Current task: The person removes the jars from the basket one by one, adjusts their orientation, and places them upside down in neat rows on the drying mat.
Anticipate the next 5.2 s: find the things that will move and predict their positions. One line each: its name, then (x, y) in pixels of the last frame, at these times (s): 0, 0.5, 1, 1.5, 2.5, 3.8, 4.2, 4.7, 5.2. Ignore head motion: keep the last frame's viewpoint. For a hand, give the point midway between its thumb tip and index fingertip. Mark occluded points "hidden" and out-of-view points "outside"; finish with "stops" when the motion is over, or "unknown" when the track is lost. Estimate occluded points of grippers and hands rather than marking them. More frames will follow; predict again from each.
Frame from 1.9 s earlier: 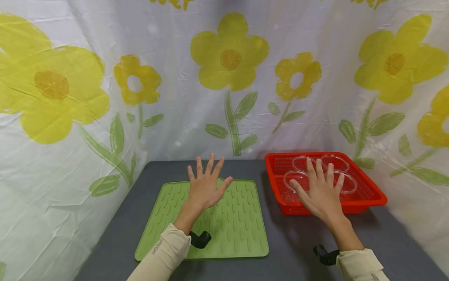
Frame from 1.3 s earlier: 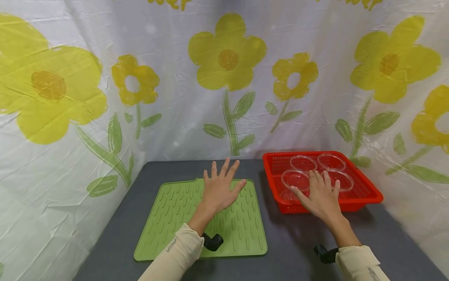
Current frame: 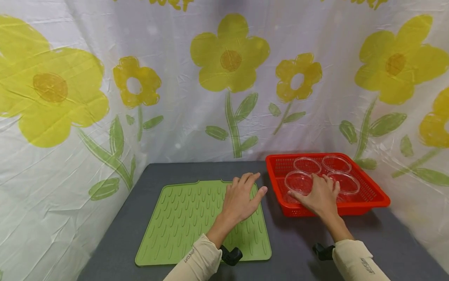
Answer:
clear plastic jar: (297, 189) (301, 178) (284, 179) (275, 184) (272, 190) (267, 189) (266, 192) (264, 194) (260, 195)
left hand: (258, 180) (259, 180) (269, 178) (267, 180) (254, 176) (245, 176) (266, 194) (269, 198) (263, 196)
right hand: (296, 183) (300, 171) (285, 172) (277, 177) (272, 190) (279, 184) (274, 189) (270, 191) (268, 191)

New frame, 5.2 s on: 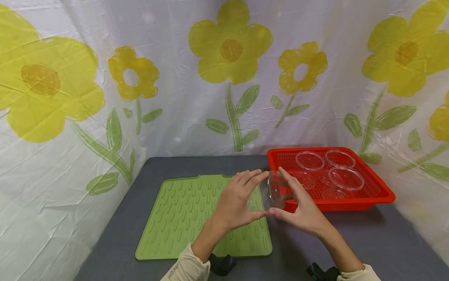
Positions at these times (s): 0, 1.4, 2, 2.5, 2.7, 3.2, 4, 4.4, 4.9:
clear plastic jar: (261, 192) (199, 175) (200, 176) (185, 179) (182, 180) (180, 183) stops
left hand: (264, 192) (192, 169) (193, 172) (179, 174) (175, 174) (172, 177) (169, 178) (177, 176) (212, 182)
right hand: (270, 188) (279, 184) (268, 185) (272, 188) (274, 189) (280, 194) (298, 189) (337, 179) (345, 177)

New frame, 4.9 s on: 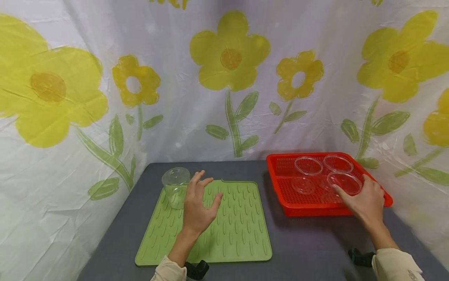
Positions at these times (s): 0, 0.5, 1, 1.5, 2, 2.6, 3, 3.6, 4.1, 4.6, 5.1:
clear plastic jar: (339, 190) (339, 189) (337, 190) (332, 187) (323, 180) (302, 180) (283, 191) (267, 204) (262, 203) (254, 200) (253, 201)
left hand: (213, 186) (237, 197) (245, 198) (245, 196) (241, 193) (248, 193) (253, 195) (258, 201) (253, 202) (242, 197) (240, 196)
right hand: (343, 180) (341, 184) (337, 185) (331, 179) (323, 170) (302, 173) (282, 183) (265, 197) (262, 197) (264, 200) (261, 204)

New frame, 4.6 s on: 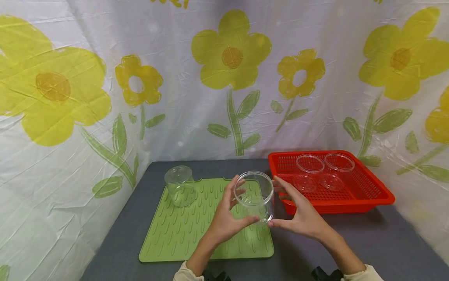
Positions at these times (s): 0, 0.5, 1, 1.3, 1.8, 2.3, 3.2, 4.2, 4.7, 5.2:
clear plastic jar: (255, 197) (255, 199) (257, 200) (258, 200) (258, 205) (255, 211) (252, 211) (252, 204) stops
left hand: (244, 195) (242, 194) (243, 194) (241, 194) (243, 191) (251, 199) (247, 198) (228, 190) (227, 190) (236, 196)
right hand: (265, 198) (263, 202) (261, 203) (261, 204) (260, 209) (258, 214) (256, 214) (267, 203) stops

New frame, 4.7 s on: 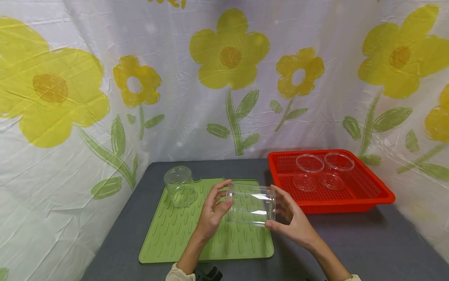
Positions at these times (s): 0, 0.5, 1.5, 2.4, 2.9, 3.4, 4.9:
clear plastic jar: (251, 205) (249, 206) (246, 207) (236, 203) (228, 194) (220, 189) (215, 186)
left hand: (226, 190) (235, 196) (242, 209) (226, 203) (175, 204) (170, 219) (171, 220)
right hand: (264, 203) (263, 203) (255, 204) (241, 198) (230, 188) (221, 181) (248, 159)

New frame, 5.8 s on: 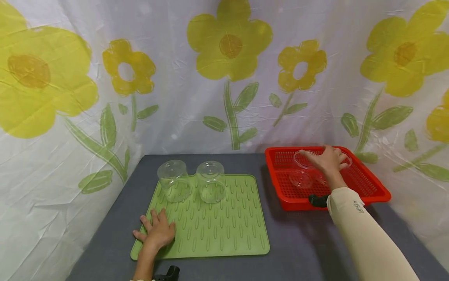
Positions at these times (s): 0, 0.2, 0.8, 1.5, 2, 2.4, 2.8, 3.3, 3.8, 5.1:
clear plastic jar: (304, 169) (304, 169) (305, 169) (308, 164) (306, 157) (296, 154) (281, 158) (261, 167) (247, 175) (241, 177)
left hand: (165, 216) (165, 215) (165, 216) (166, 215) (164, 212) (177, 186) (204, 176) (227, 173) (239, 170) (226, 173)
right hand: (307, 149) (306, 152) (305, 159) (309, 152) (306, 145) (296, 141) (279, 145) (257, 154) (243, 162) (241, 175)

